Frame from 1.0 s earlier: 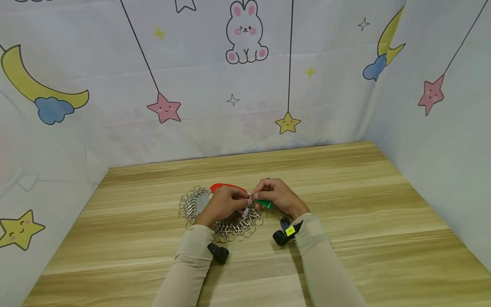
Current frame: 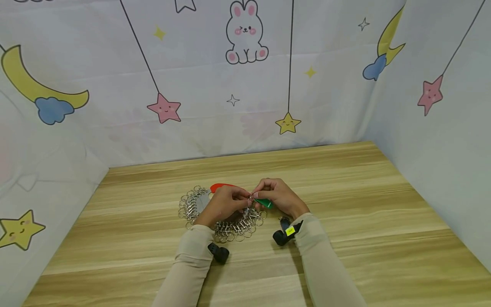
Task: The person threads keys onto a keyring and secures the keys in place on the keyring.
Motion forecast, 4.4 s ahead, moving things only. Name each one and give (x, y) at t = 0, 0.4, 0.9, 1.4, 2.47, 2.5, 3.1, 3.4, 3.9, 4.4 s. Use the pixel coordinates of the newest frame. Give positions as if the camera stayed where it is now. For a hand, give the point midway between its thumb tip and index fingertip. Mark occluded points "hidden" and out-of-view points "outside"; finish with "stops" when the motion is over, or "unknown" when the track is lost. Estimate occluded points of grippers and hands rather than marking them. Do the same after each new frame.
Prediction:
key with green tag: (263, 202) (263, 203) (263, 203) (264, 203) (269, 192) (269, 194) (273, 195) stops
key with red tag: hidden hidden hidden hidden (294, 207) (294, 207) (294, 207) (295, 204) (294, 178) (290, 182)
left hand: (247, 199) (248, 199) (248, 200) (248, 200) (257, 210) (258, 210) (258, 212) (255, 203) (248, 199) (245, 197)
right hand: (250, 194) (250, 194) (250, 194) (250, 195) (265, 188) (266, 187) (298, 190) (292, 195) (290, 175) (277, 172)

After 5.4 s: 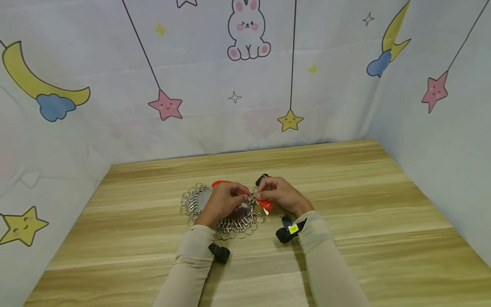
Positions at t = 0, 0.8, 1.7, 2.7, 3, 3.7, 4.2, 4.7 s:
key with red tag: (265, 205) (263, 205) (263, 199) (260, 196) (260, 199) stops

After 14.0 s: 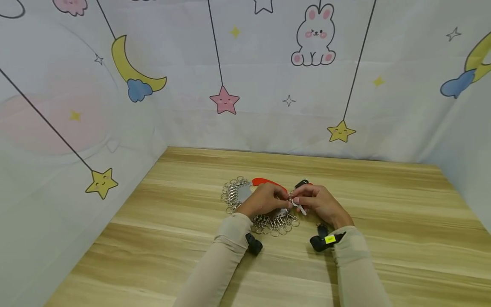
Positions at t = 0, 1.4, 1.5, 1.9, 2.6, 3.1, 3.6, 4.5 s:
key with red tag: (299, 206) (299, 206) (300, 206) (300, 207) (300, 208) (301, 208) (301, 208) (318, 199)
right hand: (288, 196) (288, 197) (289, 197) (287, 197) (287, 198) (287, 198) (288, 199) (303, 204)

